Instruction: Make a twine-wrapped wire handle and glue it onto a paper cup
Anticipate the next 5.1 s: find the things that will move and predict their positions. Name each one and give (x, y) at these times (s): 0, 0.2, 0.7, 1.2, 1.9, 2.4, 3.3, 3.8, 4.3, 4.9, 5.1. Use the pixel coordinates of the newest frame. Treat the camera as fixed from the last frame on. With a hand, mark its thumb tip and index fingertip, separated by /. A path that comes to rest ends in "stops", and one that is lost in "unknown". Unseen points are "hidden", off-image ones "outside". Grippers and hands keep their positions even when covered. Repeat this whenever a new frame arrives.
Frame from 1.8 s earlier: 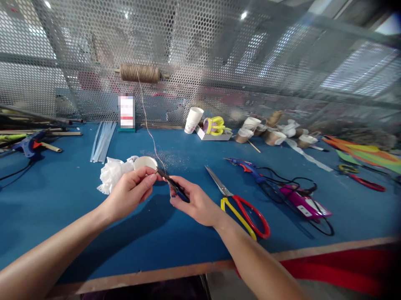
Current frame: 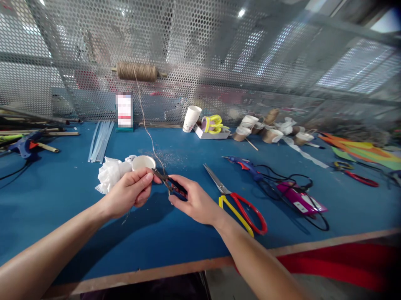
dark blue-handled pliers: (170, 184) (171, 184) (171, 184) (172, 182) (179, 170) (185, 159) stops
thin silver wire: (151, 171) (152, 170) (152, 170) (153, 172) (131, 212) (151, 218) (154, 202) (161, 194) (160, 191) (156, 203) (143, 246)
left hand: (155, 173)/(159, 183) (154, 173)/(157, 183) (154, 173)/(157, 182) (152, 170)/(153, 178) (155, 175)/(158, 183) (161, 193)/(159, 195) (164, 190)/(158, 193) (164, 198)/(155, 202) (163, 194)/(157, 199) (165, 200)/(155, 202) (165, 217)/(157, 216)
right hand: (170, 196)/(164, 181) (171, 196)/(164, 182) (168, 198)/(161, 184) (169, 194)/(162, 179) (163, 160)/(161, 161) (169, 175)/(170, 180) (168, 177)/(168, 184) (167, 185)/(168, 189) (167, 182)/(166, 185) (168, 186)/(168, 189) (173, 207)/(170, 206)

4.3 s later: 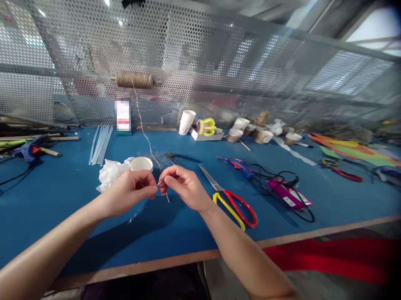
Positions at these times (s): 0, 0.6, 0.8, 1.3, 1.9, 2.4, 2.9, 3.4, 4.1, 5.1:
thin silver wire: (157, 187) (154, 196) (142, 231) (158, 189) (150, 217) (159, 179) (159, 190) (153, 200) (160, 181) (155, 206)
left hand: (160, 189)/(154, 193) (162, 193)/(152, 197) (161, 206)/(154, 208) (160, 192)/(152, 197) (162, 198)/(154, 204) (156, 183)/(151, 188) (164, 192)/(155, 197) (162, 187)/(155, 194) (159, 187)/(155, 191) (163, 195)/(155, 201)
right hand: (163, 178)/(162, 181) (163, 181)/(164, 184) (167, 197)/(165, 197) (162, 184)/(165, 190) (168, 182)/(168, 188) (164, 169)/(168, 177) (165, 176)/(168, 181) (165, 172)/(167, 175) (165, 166)/(170, 173) (170, 173)/(172, 178)

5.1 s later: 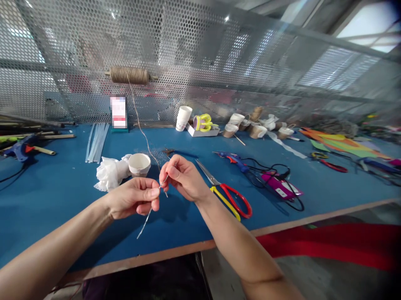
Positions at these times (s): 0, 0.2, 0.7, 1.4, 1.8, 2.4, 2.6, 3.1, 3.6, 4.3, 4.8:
thin silver wire: (155, 201) (157, 196) (157, 187) (156, 175) (160, 191) (158, 187) (160, 185) (156, 182) (157, 178) (166, 181) (160, 175)
left hand: (162, 190)/(155, 196) (161, 193)/(153, 199) (161, 189)/(154, 193) (151, 180)/(148, 185) (162, 193)/(154, 197) (160, 189)/(155, 195) (162, 188)/(154, 196) (161, 187)/(153, 193) (156, 186)/(149, 190) (162, 193)/(154, 197) (155, 186)/(152, 191)
right hand: (168, 168)/(171, 173) (171, 171)/(174, 176) (165, 165)/(166, 168) (165, 160)/(168, 167) (170, 171)/(174, 176) (164, 174)/(168, 175) (163, 173)/(169, 175) (159, 169)/(165, 171) (155, 173)/(161, 174) (162, 175)/(168, 176) (155, 174)/(159, 174)

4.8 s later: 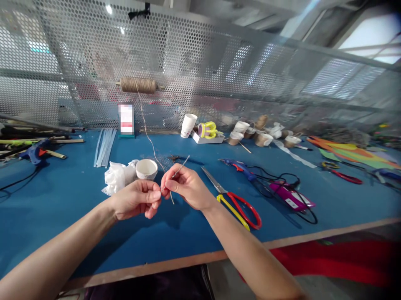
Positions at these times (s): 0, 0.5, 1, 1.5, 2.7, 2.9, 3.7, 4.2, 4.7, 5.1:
thin silver wire: (169, 182) (167, 181) (174, 190) (167, 181) (169, 181) (169, 183) (170, 181) (174, 183) (171, 179) (176, 183)
left hand: (164, 193)/(160, 198) (159, 185)/(156, 191) (167, 198)/(161, 205) (162, 187)/(156, 194) (160, 188)/(155, 194) (166, 193)/(160, 199) (158, 191)/(156, 195) (171, 197)/(166, 204) (164, 192)/(159, 198) (171, 198)/(164, 204)
right hand: (165, 181)/(168, 181) (163, 174)/(170, 177) (177, 178)/(179, 181) (174, 167)/(178, 174) (166, 172)/(172, 177) (168, 176)/(172, 179) (166, 175)/(172, 178) (169, 182)/(175, 183) (166, 176)/(172, 177) (168, 183)/(175, 184)

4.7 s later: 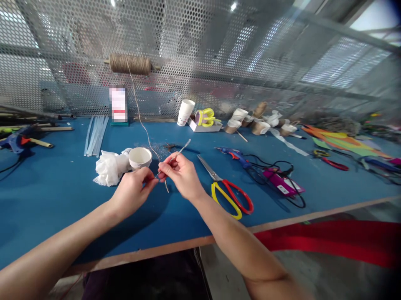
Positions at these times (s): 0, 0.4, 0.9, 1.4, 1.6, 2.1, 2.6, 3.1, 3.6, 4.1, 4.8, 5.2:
left hand: (158, 180)/(153, 186) (164, 186)/(157, 193) (160, 181)/(154, 188) (155, 177)/(151, 182) (158, 179)/(152, 186) (162, 184)/(154, 191) (156, 178)/(151, 186) (160, 182)/(159, 192) (164, 188)/(156, 199) (161, 190)/(151, 198) (159, 193)/(151, 200) (161, 196)/(150, 204)
right hand: (159, 164)/(166, 165) (162, 171)/(169, 172) (160, 167)/(165, 169) (159, 164)/(166, 166) (161, 163)/(165, 165) (165, 163)/(170, 167) (164, 158)/(168, 163) (169, 159)/(173, 164) (165, 161)/(170, 167) (161, 166)/(164, 168) (174, 151)/(174, 156) (175, 150)/(172, 155)

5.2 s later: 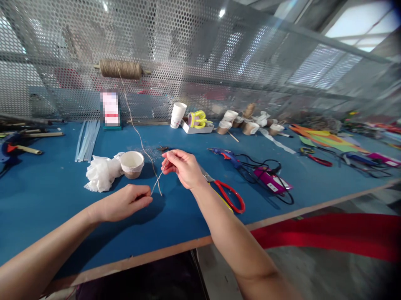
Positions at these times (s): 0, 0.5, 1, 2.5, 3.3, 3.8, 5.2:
thin silver wire: (160, 175) (162, 178) (166, 178) (152, 163) (159, 176) (153, 177) (138, 153)
bundle of white fabric strips: (102, 172) (102, 172) (106, 144) (76, 128) (85, 157) stops
twine-wrapped paper cup: (132, 164) (132, 164) (132, 164) (135, 147) (137, 151) stops
left hand: (153, 199)/(142, 208) (147, 188)/(137, 194) (107, 145)/(98, 143) (60, 102)/(63, 113) (164, 187)/(160, 190) (159, 173)/(157, 181) (138, 159)/(136, 164)
right hand: (166, 153)/(163, 157) (169, 149)/(165, 155) (168, 150)/(164, 156) (141, 145)/(143, 149) (162, 153)/(157, 153) (160, 162)/(155, 166) (207, 171)/(209, 170)

